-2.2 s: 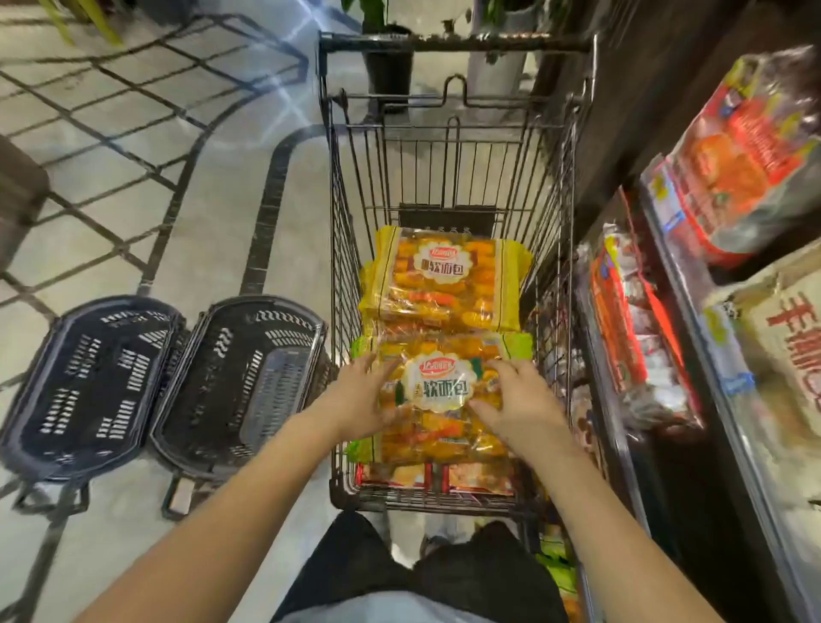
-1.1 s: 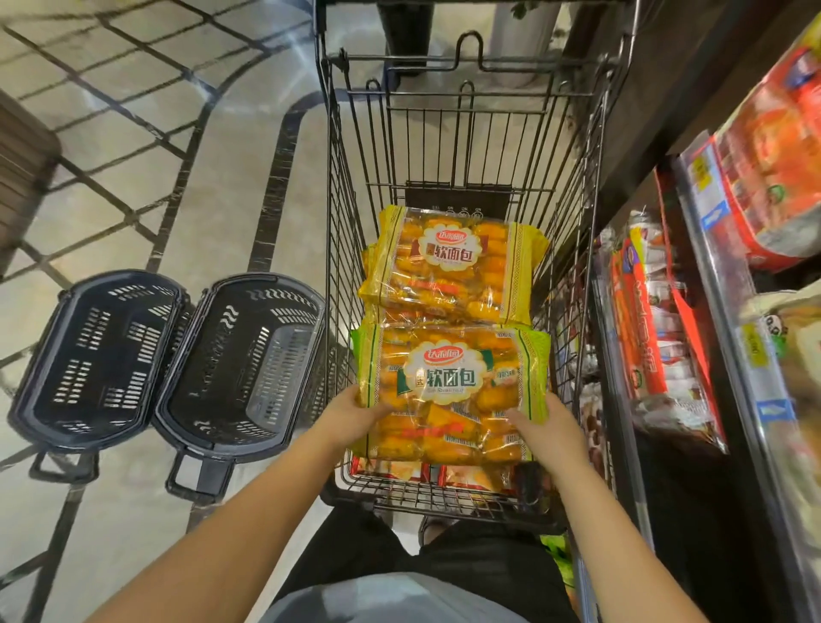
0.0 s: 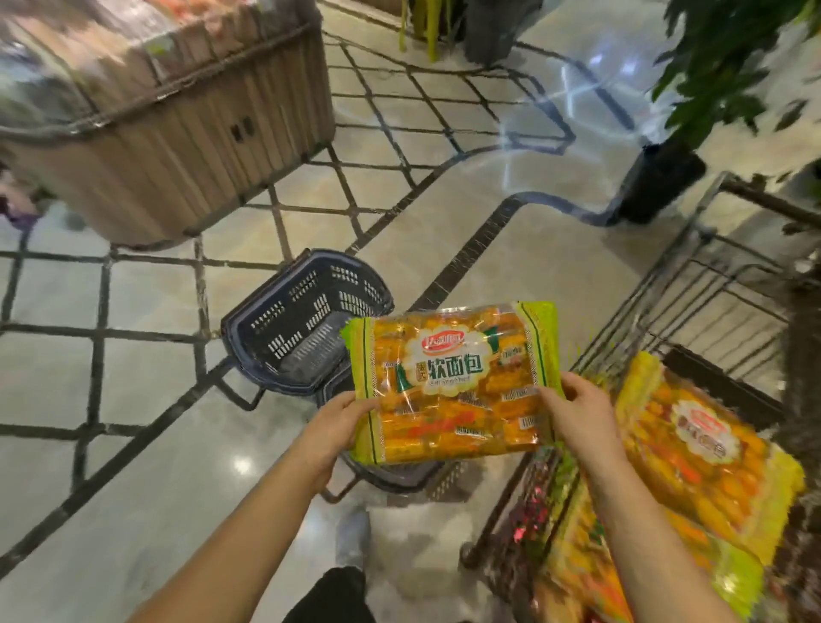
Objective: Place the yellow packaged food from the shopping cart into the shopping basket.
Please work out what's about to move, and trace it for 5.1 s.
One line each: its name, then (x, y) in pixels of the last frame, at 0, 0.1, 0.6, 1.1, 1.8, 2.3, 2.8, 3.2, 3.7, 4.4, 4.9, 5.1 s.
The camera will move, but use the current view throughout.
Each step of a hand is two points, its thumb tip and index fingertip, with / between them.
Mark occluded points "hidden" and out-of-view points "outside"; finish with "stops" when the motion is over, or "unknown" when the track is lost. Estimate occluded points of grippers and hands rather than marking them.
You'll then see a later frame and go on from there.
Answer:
green-edged soft bread pack: (453, 383) (418, 368) (391, 364) (400, 398) (403, 413) (410, 408) stops
left hand: (378, 402)/(386, 402) (353, 388)/(361, 394) (364, 394)/(365, 392) (385, 432)/(381, 435) (398, 440)/(386, 445) (395, 401)/(390, 384) (427, 343)/(432, 299) (546, 403)/(570, 349) (683, 575)/(711, 514) (659, 587)/(642, 515) (586, 558)/(552, 506) (586, 554)/(553, 517)
right hand: (537, 389)/(533, 381) (498, 365)/(497, 361) (449, 339)/(448, 333) (438, 379)/(439, 375) (428, 399)/(434, 393) (428, 385)/(435, 368) (449, 362)/(464, 325) (556, 423)/(595, 386) outside/(793, 618) outside/(794, 621) (707, 619)/outside (701, 612)/outside

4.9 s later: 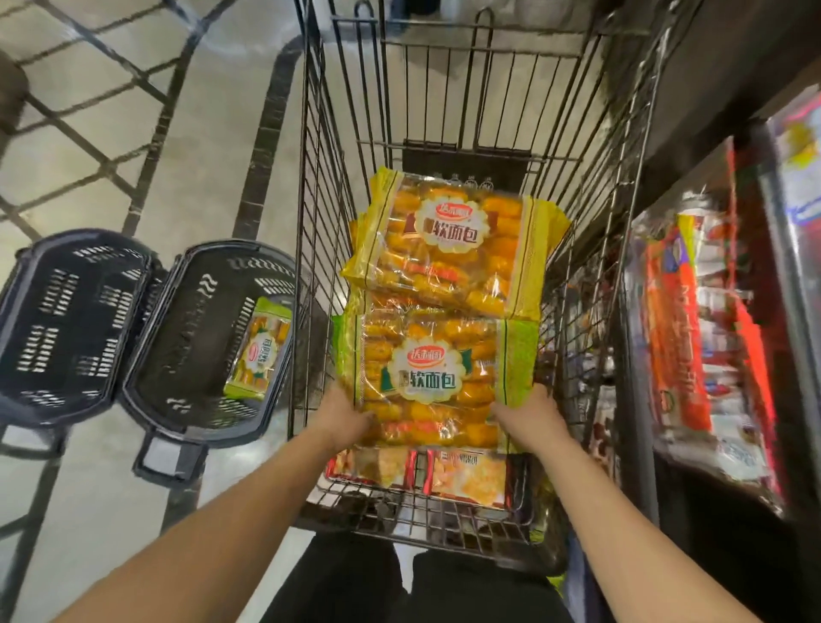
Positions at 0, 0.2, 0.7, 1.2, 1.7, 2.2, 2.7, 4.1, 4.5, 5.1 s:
green-edged soft bread pack: (432, 379) (431, 379) (447, 374) (407, 346) (149, 419) outside (75, 353) (239, 347) (249, 340) (249, 340)
left hand: (371, 416)/(338, 384) (375, 410)/(348, 392) (386, 384)/(349, 360) (292, 372)/(299, 358) outside/(8, 512) outside (46, 434)/(63, 435) (235, 380)/(229, 383) (139, 328)/(128, 300) outside
right hand: (489, 403)/(529, 391) (491, 398)/(524, 392) (509, 392)/(540, 377) (508, 356)/(541, 329) (258, 387)/(296, 360) outside/(22, 340) (90, 270)/(102, 267) (264, 330)/(276, 311) (188, 317)/(194, 290) (22, 313)/(28, 252)

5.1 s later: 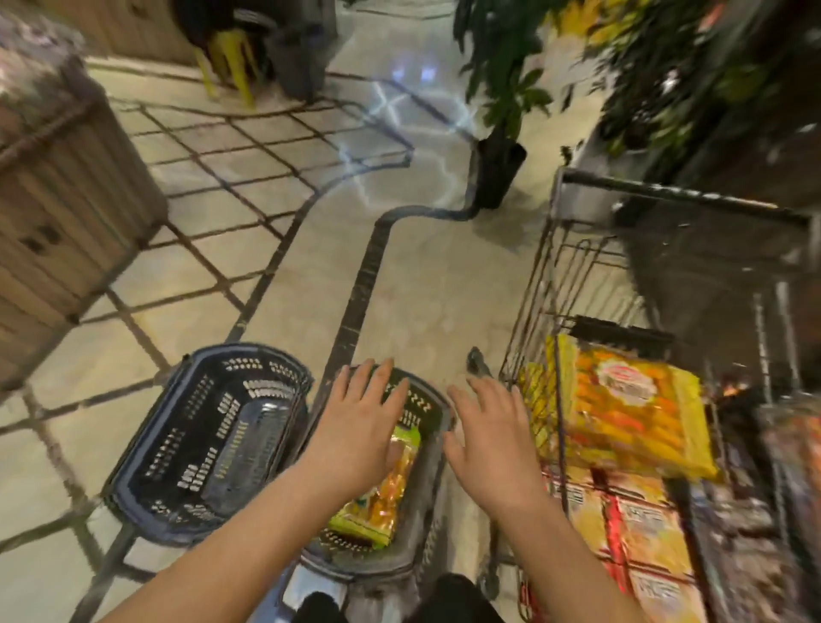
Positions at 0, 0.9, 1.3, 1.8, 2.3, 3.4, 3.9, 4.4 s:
yellow-edged soft bread pack: (629, 405) (629, 405) (629, 405) (629, 405) (615, 400) (690, 431) (661, 465) (526, 519)
left hand: (406, 434)/(406, 366) (803, 594)/(768, 509) (743, 510)/(717, 444) (664, 424)/(645, 377) (604, 398)/(572, 360) (696, 430)/(620, 409) (675, 526)/(634, 510) outside/(471, 618)
right hand: (445, 435)/(450, 388) outside outside (747, 443)/(744, 416) (689, 424)/(701, 413) (819, 450)/(813, 453) (820, 460)/(775, 425) (651, 489)/(624, 431)

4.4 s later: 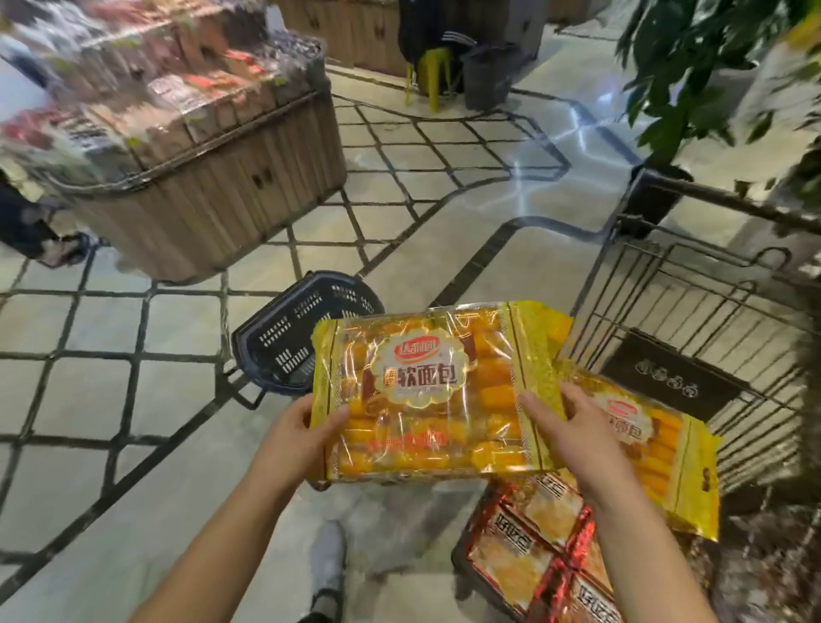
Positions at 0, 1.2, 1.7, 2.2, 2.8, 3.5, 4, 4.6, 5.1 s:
yellow-edged soft bread pack: (434, 392) (366, 342) (387, 379) (395, 407) (392, 396) (400, 403) stops
left hand: (352, 402)/(351, 400) (326, 363)/(330, 366) (368, 406)/(370, 404) (381, 435)/(382, 430) (376, 403)/(371, 404) (349, 318)/(363, 294) (430, 340)/(456, 300) (610, 515)/(633, 448) (624, 475)/(633, 426)
right hand: (521, 385)/(547, 365) (422, 310)/(427, 307) (430, 353)/(429, 356) (430, 383)/(431, 381) (421, 383)/(430, 371) (388, 317)/(408, 295) (458, 363)/(490, 335) (688, 568)/(729, 527) (711, 519)/(737, 490)

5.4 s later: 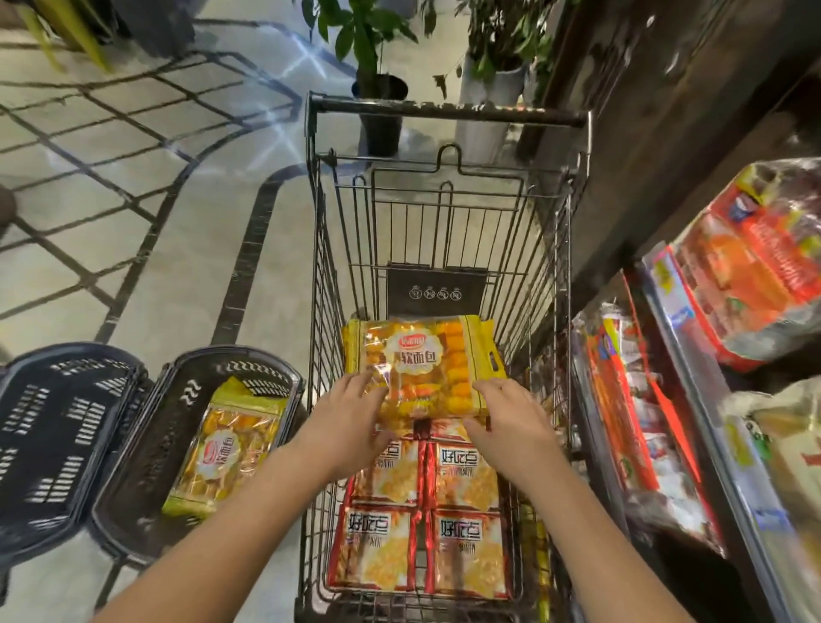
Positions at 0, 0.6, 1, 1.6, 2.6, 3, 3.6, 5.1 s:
yellow-edged soft bread pack: (421, 366) (421, 366) (421, 364) (432, 361) (379, 389) (179, 475) outside (206, 458)
left hand: (398, 428)/(389, 377) (388, 394)/(369, 354) (377, 388)/(348, 380) (384, 380)/(364, 378) (243, 443)/(266, 443) outside/(38, 607) outside (204, 506)/(203, 502)
right hand: (465, 414)/(474, 376) (466, 390)/(474, 370) (463, 375)/(491, 363) (485, 360)/(500, 363) (472, 386)/(486, 353) (291, 421)/(305, 382) (37, 487)/(63, 451) (231, 413)/(230, 403)

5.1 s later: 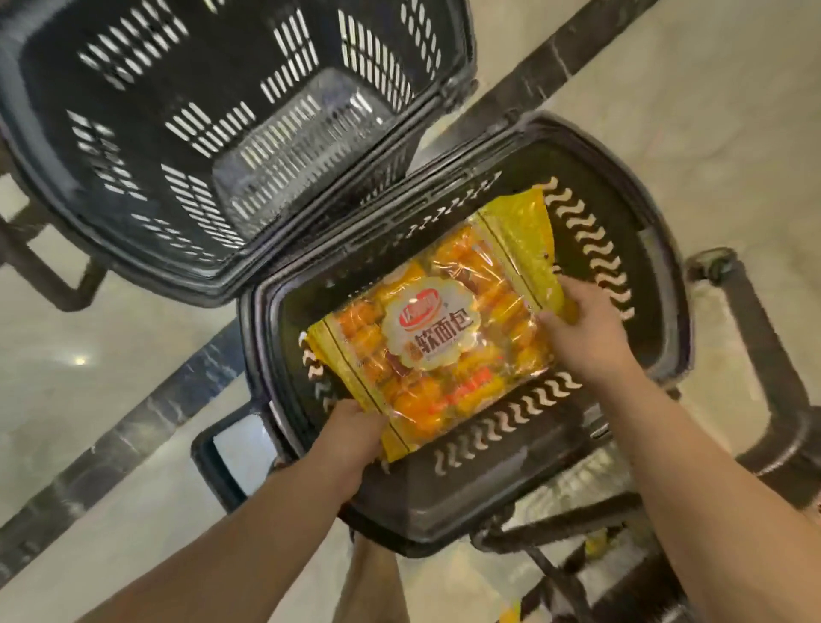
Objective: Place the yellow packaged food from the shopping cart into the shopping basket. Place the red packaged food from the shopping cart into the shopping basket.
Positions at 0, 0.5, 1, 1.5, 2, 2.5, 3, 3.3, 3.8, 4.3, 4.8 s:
yellow-edged soft bread pack: (436, 329) (439, 335) (443, 334) (467, 366) stops
left hand: (401, 416)/(405, 412) (408, 410)/(394, 400) (406, 389)/(382, 357) unknown
right hand: (537, 312)/(539, 285) (537, 316)/(554, 275) (542, 344)/(565, 299) unknown

